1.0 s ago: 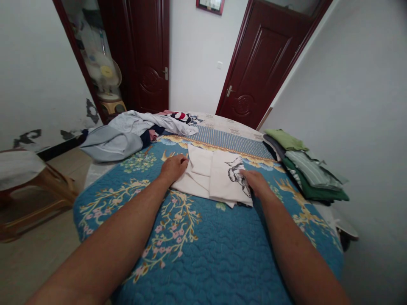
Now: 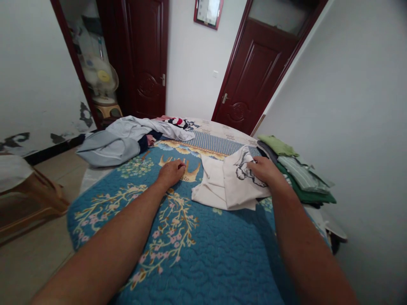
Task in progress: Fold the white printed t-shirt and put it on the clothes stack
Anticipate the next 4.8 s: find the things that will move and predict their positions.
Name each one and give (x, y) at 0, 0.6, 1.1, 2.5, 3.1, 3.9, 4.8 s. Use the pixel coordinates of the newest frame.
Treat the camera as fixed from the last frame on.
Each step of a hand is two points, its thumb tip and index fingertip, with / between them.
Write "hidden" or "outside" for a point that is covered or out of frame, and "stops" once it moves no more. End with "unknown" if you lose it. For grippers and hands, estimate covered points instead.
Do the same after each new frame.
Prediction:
white printed t-shirt: (229, 180) (206, 171) (208, 174) (209, 181) (210, 181) (210, 180) (217, 182)
left hand: (184, 167)/(185, 168) (184, 167)/(185, 169) (206, 185)/(204, 172) (211, 202)/(204, 177) (212, 202)/(204, 177) (203, 195)/(200, 181) (219, 161)/(213, 157)
right hand: (249, 164)/(247, 164) (192, 180)/(191, 180) (207, 187)/(210, 173) (207, 160)/(214, 158) (211, 171)/(218, 163) (224, 189)/(225, 176) (226, 173)/(224, 170)

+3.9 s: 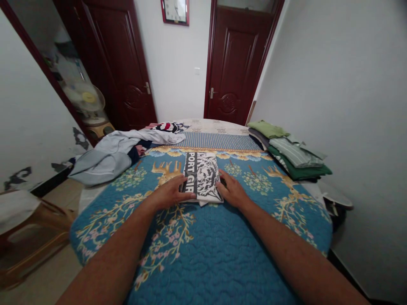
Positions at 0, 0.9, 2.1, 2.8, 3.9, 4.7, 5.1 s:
white printed t-shirt: (202, 177) (210, 177) (197, 169) (212, 175) (216, 180) stops
left hand: (195, 193)/(192, 180) (203, 157)/(201, 154) (187, 168)/(190, 154) (186, 157)/(197, 162) (196, 167)/(195, 173) (192, 166)/(187, 165) (213, 176)/(211, 167)
right hand: (217, 183)/(217, 170) (214, 167)/(211, 165) (209, 171)/(206, 167) (232, 170)/(230, 165) (243, 169)/(243, 170) (245, 172)/(245, 172) (222, 174)/(223, 165)

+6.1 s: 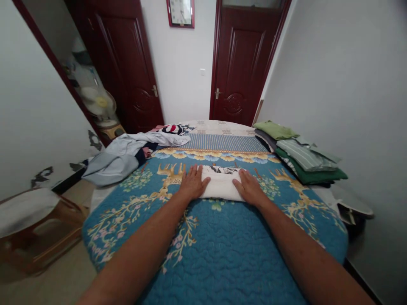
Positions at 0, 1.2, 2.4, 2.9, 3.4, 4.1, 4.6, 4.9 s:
white printed t-shirt: (220, 184) (220, 185) (224, 183) (312, 113) (309, 136) (298, 146) stops
left hand: (207, 180)/(200, 168) (203, 174)/(201, 173) (198, 168)/(202, 167) (201, 171)/(201, 167) (200, 170)/(201, 167) (197, 168)/(196, 165) (137, 162)/(124, 160) (135, 164)/(126, 165)
right hand: (234, 182)/(237, 173) (241, 178)/(238, 173) unknown

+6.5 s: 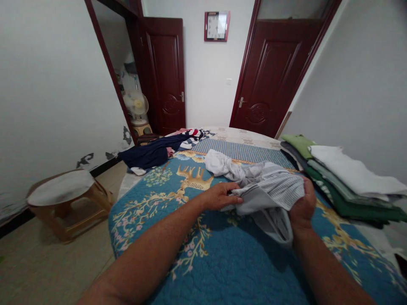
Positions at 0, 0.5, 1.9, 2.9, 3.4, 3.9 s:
light grey striped shirt: (262, 188) (215, 180) (229, 194) (232, 175) (229, 175) (231, 178)
left hand: (243, 203)/(239, 201) (175, 159)/(173, 156) (204, 192)/(201, 191) unknown
right hand: (291, 181)/(289, 178) (249, 192)/(246, 177) (276, 175)/(277, 174) (293, 176)/(293, 172) (264, 184)/(261, 184) unknown

